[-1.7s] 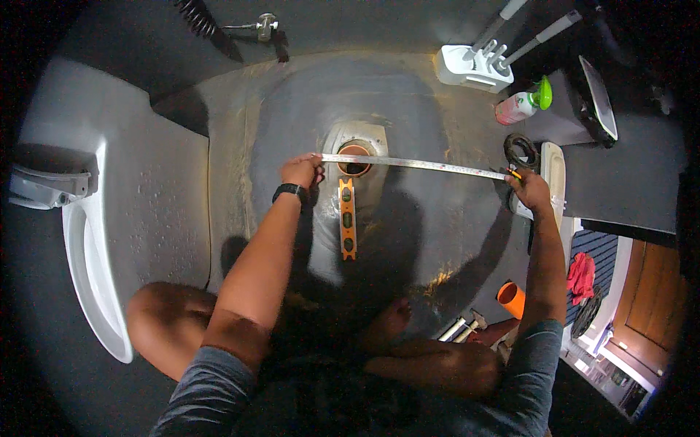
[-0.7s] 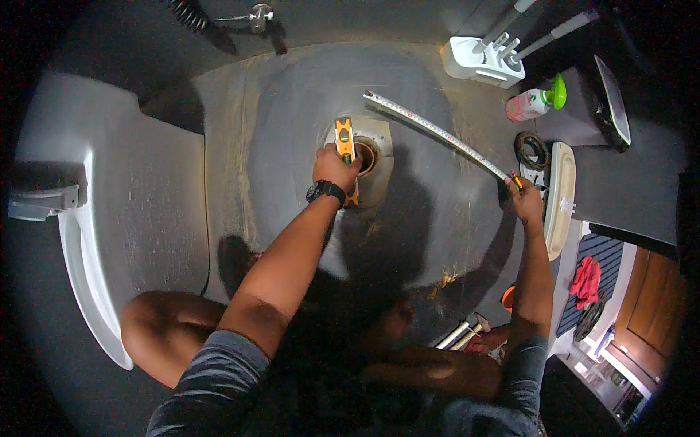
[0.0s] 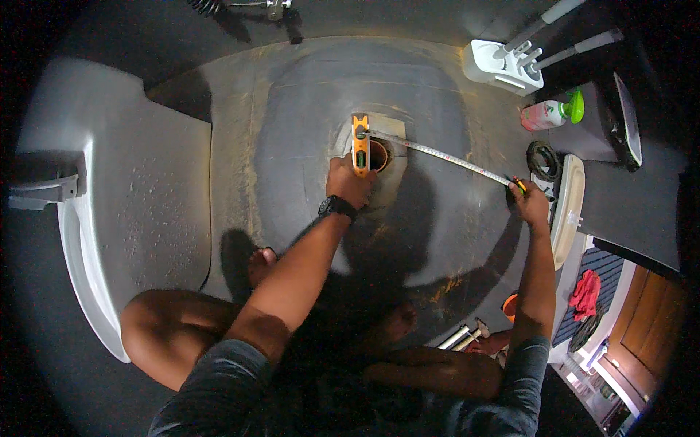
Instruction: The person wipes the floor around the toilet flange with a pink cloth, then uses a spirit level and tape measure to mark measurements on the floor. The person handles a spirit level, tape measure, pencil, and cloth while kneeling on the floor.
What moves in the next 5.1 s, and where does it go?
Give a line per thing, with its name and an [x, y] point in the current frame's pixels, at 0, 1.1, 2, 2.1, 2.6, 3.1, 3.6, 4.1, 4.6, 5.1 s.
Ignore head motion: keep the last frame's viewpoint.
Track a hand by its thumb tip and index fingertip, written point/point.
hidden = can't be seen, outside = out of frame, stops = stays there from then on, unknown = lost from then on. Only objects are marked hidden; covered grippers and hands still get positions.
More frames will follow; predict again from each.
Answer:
orange spirit level: [362, 156] [356, 218] [359, 218] [359, 219] [361, 217] [362, 218] [360, 217] [361, 218] [355, 219] [356, 228]
green tape measure: [517, 188] [508, 166] stops
yellow pencil: [521, 186] [510, 161] stops
left hand: [372, 173]/[357, 162] [364, 237]/[347, 224] [367, 236]/[349, 225] [366, 236]/[349, 225] [372, 238]/[353, 225] [371, 237]/[355, 226] [374, 237]/[355, 225] [372, 237]/[352, 224] [365, 237]/[344, 223] [342, 161]/[341, 154]
right hand: [511, 184]/[519, 183] [502, 164]/[510, 159] stops

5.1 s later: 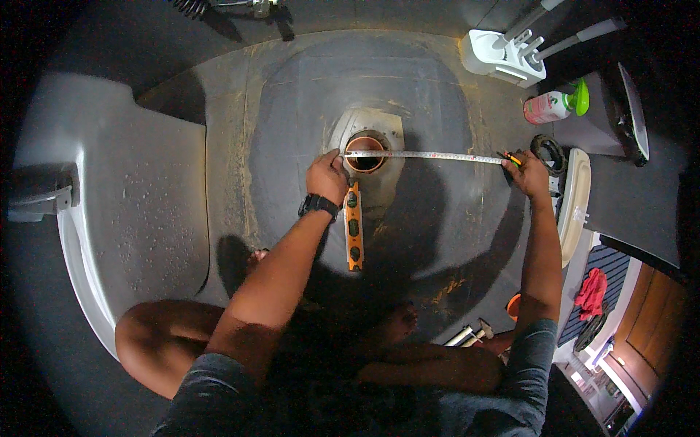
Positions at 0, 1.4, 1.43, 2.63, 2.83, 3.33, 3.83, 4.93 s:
orange spirit level: [353, 226] [353, 226] [353, 226] [353, 226] [352, 217] [356, 179] stops
left hand: [338, 159]/[337, 152] [344, 154]/[343, 152] [345, 154]/[344, 152] [344, 176]/[333, 175] [363, 225]/[339, 214] [362, 194]/[343, 177] [364, 193]/[345, 178] [363, 195]/[349, 180]

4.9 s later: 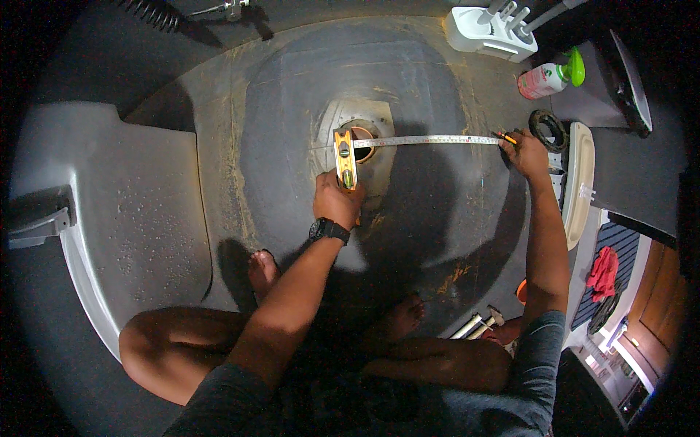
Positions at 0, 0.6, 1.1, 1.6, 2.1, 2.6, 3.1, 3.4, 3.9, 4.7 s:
green tape measure: [507, 143] [508, 143] [509, 143] [509, 143] [542, 158] [530, 173] [534, 175] [537, 188] [517, 232] [510, 269]
yellow pencil: [509, 139] [509, 139] [509, 139] [509, 139] [541, 153] [529, 168] [536, 171] [538, 184] [512, 231] [384, 196]
left hand: [358, 187]/[342, 173] [360, 185]/[343, 176] [358, 185]/[343, 177] [360, 186]/[343, 174] [360, 187]/[344, 175] [356, 187]/[348, 178] [347, 188]/[347, 178] [343, 192]/[345, 180] [346, 192]/[347, 179] [348, 198]/[347, 182]
right hand: [502, 142]/[509, 136] [502, 142]/[510, 138] [502, 142]/[510, 137] [502, 142]/[511, 138] [532, 154]/[541, 152] [522, 172]/[532, 170] [523, 174]/[533, 169] [524, 184]/[540, 183] [511, 234]/[525, 228] [373, 190]/[371, 174]

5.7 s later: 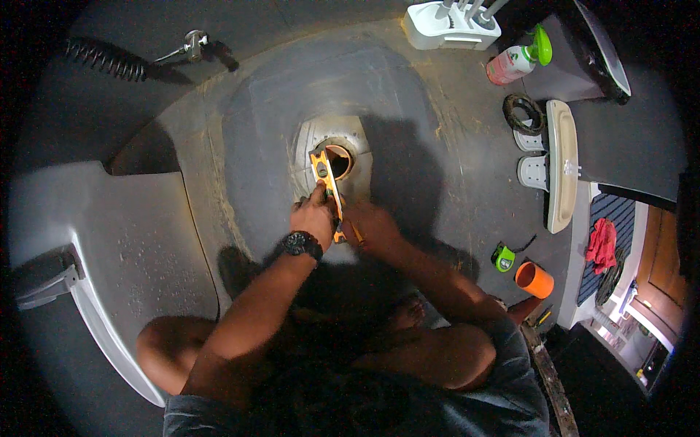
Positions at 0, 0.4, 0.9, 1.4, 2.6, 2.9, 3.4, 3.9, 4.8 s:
green tape measure: [503, 258] [503, 258] [503, 258] [497, 254] [529, 214] [527, 183] [509, 157] stops
yellow pencil: [357, 233] [352, 230] [437, 236] [494, 239] [527, 204] [527, 173] [505, 147] [502, 151] [506, 158]
left hand: [328, 212]/[331, 203] [330, 213]/[329, 206] [328, 210]/[329, 205] [330, 212]/[329, 202] [343, 208]/[337, 208] [329, 204]/[324, 178] [326, 202]/[324, 183] [324, 207]/[324, 187] [323, 209]/[322, 186]
right hand: [343, 223]/[346, 218] [341, 225]/[345, 216] [398, 207]/[397, 193] [487, 260]/[507, 233] [517, 211]/[526, 199] [516, 178]/[529, 175] [497, 155]/[506, 147] [496, 155]/[506, 151] [500, 159]/[509, 151]

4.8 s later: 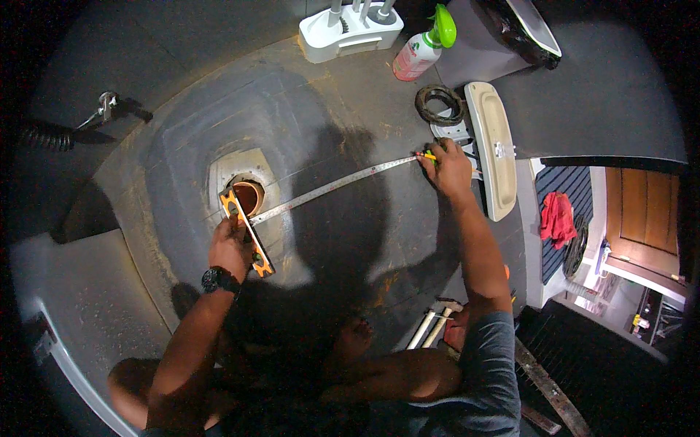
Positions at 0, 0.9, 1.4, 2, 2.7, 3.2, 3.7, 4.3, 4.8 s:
green tape measure: [428, 158] [427, 159] [448, 201] [445, 205] [443, 204] [443, 203] [444, 203] [458, 201] [459, 214]
yellow pencil: [429, 155] [429, 155] [451, 193] [444, 198] [443, 198] [445, 201] [447, 201] [461, 199] [382, 224]
right hand: [422, 158]/[431, 147] [423, 157]/[433, 147] [442, 196]/[451, 184] [435, 203]/[444, 194] [435, 202]/[444, 192] [437, 202]/[446, 190] [438, 202]/[448, 191] [449, 200]/[460, 192] [395, 208]/[398, 205]

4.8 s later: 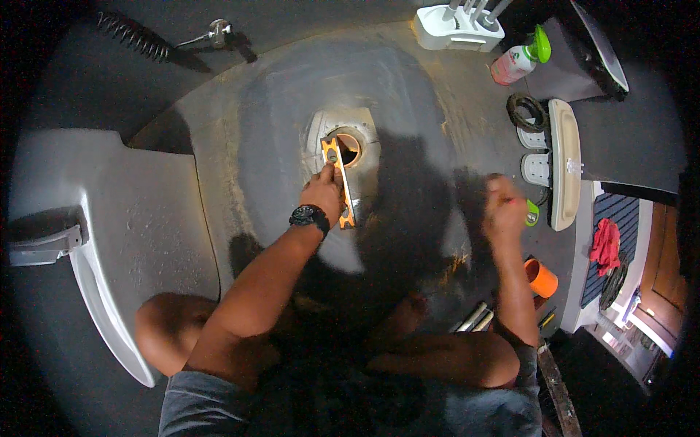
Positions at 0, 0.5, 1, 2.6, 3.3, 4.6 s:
orange spirit level: [340, 181] [338, 182] [338, 183] [344, 180] [334, 232] [342, 225]
yellow pencil: [464, 205] [368, 210] [368, 250] [499, 254] [426, 244] [343, 255]
left hand: [337, 187]/[338, 165] [336, 190]/[337, 167] [335, 196]/[339, 166] [349, 202]/[342, 182] [345, 236]/[325, 232] [330, 229]/[333, 205]
right hand: [483, 190]/[484, 189] [355, 203]/[356, 189] [356, 235]/[357, 232] [476, 257]/[488, 270] [418, 250]/[428, 249] [340, 267]/[358, 258]

